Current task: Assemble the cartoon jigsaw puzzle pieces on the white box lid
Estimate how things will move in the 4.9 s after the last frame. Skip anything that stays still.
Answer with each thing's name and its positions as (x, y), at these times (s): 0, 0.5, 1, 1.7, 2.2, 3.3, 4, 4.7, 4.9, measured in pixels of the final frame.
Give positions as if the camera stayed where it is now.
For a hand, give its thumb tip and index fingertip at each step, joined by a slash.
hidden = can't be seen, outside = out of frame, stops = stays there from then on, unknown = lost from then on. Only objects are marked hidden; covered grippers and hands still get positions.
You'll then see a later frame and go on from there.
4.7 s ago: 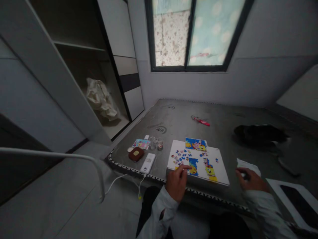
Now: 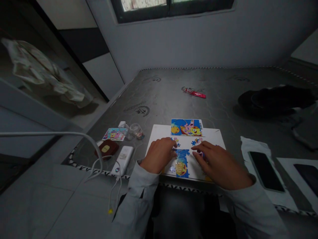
blue jigsaw piece: hidden hidden (185, 154) (186, 161) (186, 162) hidden hidden hidden hidden
left hand: (176, 155)/(177, 147) (171, 154)/(173, 150) (184, 152)/(187, 152) (182, 162)/(183, 157) (183, 162)/(183, 157) (156, 144)/(158, 142) (152, 147)/(154, 142) (154, 154)/(156, 149) (152, 153)/(154, 149)
right hand: (195, 152)/(192, 149) (189, 156)/(187, 155) (187, 157)/(188, 158) (191, 159)/(195, 165) (191, 159)/(195, 165) (209, 154)/(213, 160) (206, 154)/(210, 160) (204, 155)/(209, 160) (203, 155)/(208, 161)

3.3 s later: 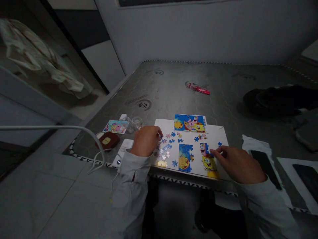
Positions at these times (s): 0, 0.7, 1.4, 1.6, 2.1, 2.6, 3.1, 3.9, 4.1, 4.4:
left hand: (159, 138)/(161, 136) (154, 142)/(157, 137) (156, 148)/(158, 143) (154, 148)/(156, 143) (150, 147)/(153, 142) (151, 145)/(152, 143) (155, 144)/(157, 143) (152, 143)/(155, 140) (152, 142)/(155, 139) (154, 138)/(156, 136)
right hand: (212, 151)/(215, 157) (209, 151)/(212, 157) (207, 151)/(211, 157) (206, 152)/(210, 158) (205, 153)/(210, 158) (206, 153)/(211, 159) (206, 151)/(209, 156) stops

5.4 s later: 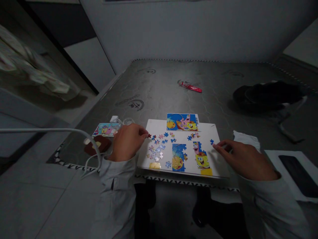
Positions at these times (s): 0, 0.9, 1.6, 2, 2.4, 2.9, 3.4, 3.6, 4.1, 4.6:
dark red jigsaw piece: (150, 136) (148, 141) (153, 137) (166, 141) (155, 137) (152, 138) (151, 136) stops
left hand: (147, 135)/(147, 135) (147, 140)/(147, 139) (154, 138)/(150, 137) (168, 145)/(169, 141) (155, 139)/(157, 136) (148, 140)/(155, 137) (148, 138)/(155, 136) stops
right hand: (215, 146)/(217, 148) (211, 147)/(213, 149) (210, 148)/(212, 150) (208, 149)/(210, 151) stops

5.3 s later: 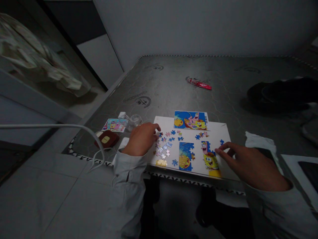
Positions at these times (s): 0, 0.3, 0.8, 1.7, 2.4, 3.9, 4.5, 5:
dark red jigsaw piece: (159, 134) (159, 135) (160, 136) (159, 136) (154, 140) (165, 138) (186, 143) (195, 149)
left hand: (157, 136)/(160, 131) (156, 137)/(159, 131) (158, 136)/(160, 134) (155, 133)/(157, 135) (154, 140)/(154, 135) (165, 138)/(163, 137) (184, 140)/(185, 140) (192, 145)/(194, 144)
right hand: (217, 150)/(220, 152) (217, 150)/(219, 152) (215, 150)/(218, 153) (208, 152)/(211, 155) (207, 152)/(211, 155) (208, 152)/(210, 154) (209, 149)/(207, 152) (201, 152)/(200, 156)

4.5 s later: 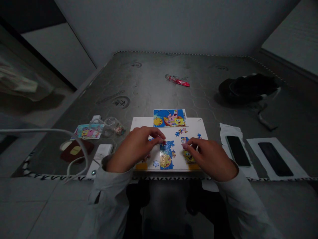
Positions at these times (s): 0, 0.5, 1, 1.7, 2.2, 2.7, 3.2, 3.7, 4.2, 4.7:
dark red jigsaw piece: (163, 143) (173, 148) (178, 153) (180, 149) (177, 148) (177, 148) (147, 139) (133, 142) (134, 141) hidden
left hand: (161, 139)/(163, 139) (170, 144)/(172, 142) (170, 151)/(168, 149) (171, 152)/(169, 149) (173, 148)/(172, 148) (175, 148)/(172, 148) (146, 136)/(145, 138) (130, 140)/(129, 142) (131, 141)/(128, 142) (136, 137)/(133, 139)
right hand: (185, 145)/(185, 149) (179, 150)/(179, 153) (179, 151)/(183, 156) (182, 147)/(185, 151) (179, 147)/(181, 151) (179, 149)/(181, 153) (182, 146)/(183, 148) (183, 146)/(183, 148) (183, 146)/(185, 147) (184, 145)/(186, 147)

